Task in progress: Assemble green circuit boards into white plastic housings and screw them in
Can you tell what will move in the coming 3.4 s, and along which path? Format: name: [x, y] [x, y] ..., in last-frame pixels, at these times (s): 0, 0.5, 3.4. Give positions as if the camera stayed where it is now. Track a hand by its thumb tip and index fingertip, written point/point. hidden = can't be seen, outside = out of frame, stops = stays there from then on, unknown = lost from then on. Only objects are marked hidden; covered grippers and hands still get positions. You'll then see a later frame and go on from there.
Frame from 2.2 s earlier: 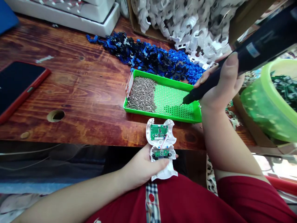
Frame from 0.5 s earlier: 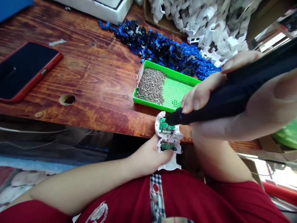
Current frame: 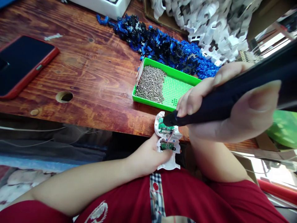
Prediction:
black electric screwdriver: hidden [275, 86] [256, 62]
left hand: [178, 153]/[176, 135] [179, 154]/[179, 142] [179, 155]/[178, 140]

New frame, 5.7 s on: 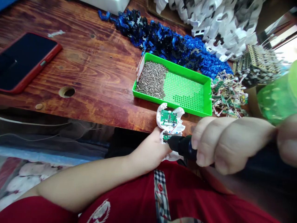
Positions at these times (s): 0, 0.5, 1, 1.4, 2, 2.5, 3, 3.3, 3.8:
white plastic housing with two circuit boards: [170, 131] [169, 137] [176, 144] [177, 140] [179, 139] [177, 138] [177, 140] [177, 141] [179, 144]
left hand: [184, 144]/[185, 124] [178, 157]/[174, 129] [179, 169]/[184, 140] [177, 168]/[186, 134] [179, 165]/[195, 152] [177, 165]/[184, 136] [175, 164]/[187, 145] [173, 163]/[184, 151] [167, 163]/[183, 150]

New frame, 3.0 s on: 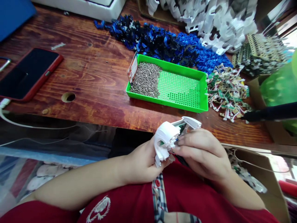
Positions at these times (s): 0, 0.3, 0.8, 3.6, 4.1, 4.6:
white plastic housing: hidden hidden hidden [218, 43] [235, 26] [177, 123]
left hand: [169, 161]/[181, 142] [167, 160]/[177, 148] [162, 161]/[176, 146] [212, 46]/[211, 42] [235, 10]/[232, 12] [168, 132]/[173, 108]

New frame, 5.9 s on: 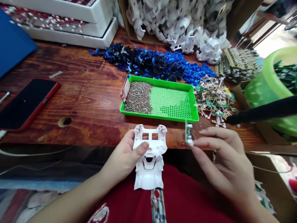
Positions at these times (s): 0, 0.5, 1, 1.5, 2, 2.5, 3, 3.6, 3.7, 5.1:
white plastic housing: [150, 155] [153, 158] [152, 156] [158, 153] [134, 144] [139, 161] [137, 141] [145, 144] [145, 143] [139, 141]
rectangular green circuit board: [188, 133] [156, 145] [154, 141] [157, 145] [137, 127] [147, 144] [138, 125] [146, 128] [145, 127] [138, 126]
small blue plastic button: hidden hidden hidden hidden hidden hidden [159, 134] [146, 149] stops
left hand: [149, 143]/[148, 132] [158, 155]/[151, 135] [157, 150]/[151, 135] [156, 153]/[152, 139] [143, 134]/[138, 122] [142, 159]/[149, 141] [139, 163]/[139, 128] [158, 161]/[145, 126] [157, 156]/[144, 126] [151, 155]/[137, 131]
right hand: [194, 149]/[194, 143] [169, 163]/[161, 155] [165, 157]/[159, 151] [164, 148]/[168, 144] [156, 121]/[156, 116] [185, 78]/[191, 76] [161, 114]/[162, 110] [153, 156]/[150, 151] [154, 157]/[148, 149] [152, 153]/[149, 146]

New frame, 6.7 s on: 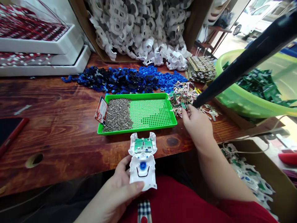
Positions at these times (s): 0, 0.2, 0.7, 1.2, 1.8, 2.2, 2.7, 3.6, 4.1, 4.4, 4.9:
narrow green circuit board with wires: [184, 107] [184, 106] [185, 105] [161, 132] [148, 146] [144, 148] [145, 143] [159, 126] [168, 123] [152, 142] [154, 145]
black and blue plastic visor piece: hidden hidden hidden hidden hidden hidden hidden hidden [101, 129] [143, 164] [144, 159]
left hand: [146, 177]/[136, 154] [150, 178]/[130, 151] [152, 188]/[133, 149] [128, 172]/[128, 146] [136, 154]/[145, 143] [140, 150]/[145, 148] [140, 146]/[143, 142] [96, 89]/[95, 87] [110, 141]/[99, 121] [146, 172]/[143, 149] [141, 165]/[140, 158]
right hand: [184, 111]/[186, 107] [182, 108]/[186, 109] [184, 110]/[189, 108] [164, 140]/[164, 132] [153, 152]/[150, 144] [158, 151]/[151, 147] [155, 145]/[149, 143] [163, 134]/[164, 126] [171, 132]/[173, 122] [160, 152]/[158, 138] [162, 156]/[160, 144]

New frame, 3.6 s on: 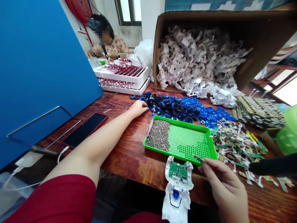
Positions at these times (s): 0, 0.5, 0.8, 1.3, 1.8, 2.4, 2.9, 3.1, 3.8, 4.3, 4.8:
narrow green circuit board with wires: [200, 159] [214, 161] [196, 174] [199, 179] [190, 191] [191, 192] [185, 191] [183, 188] [178, 179] stops
black and blue plastic visor piece: hidden [160, 143] [183, 193] [185, 188] [184, 195] [185, 196] [182, 195] [180, 193] [175, 184] stops
left hand: [150, 107]/[149, 105] [163, 156]/[161, 136] [186, 205]/[184, 176] [181, 192]/[182, 185] [182, 203]/[184, 194] [183, 204]/[185, 193] [183, 198]/[183, 189] [182, 196]/[181, 186] [174, 184]/[175, 179] [174, 183]/[172, 180] [174, 180]/[174, 178]
right hand: [203, 170]/[205, 161] [217, 173]/[222, 163] [203, 190]/[206, 174] [203, 196]/[212, 183] [196, 206]/[195, 190] [199, 207]/[195, 191] [196, 208]/[191, 193] [194, 204]/[187, 190] [189, 198]/[182, 180] [187, 202]/[182, 180] [180, 204]/[184, 179]

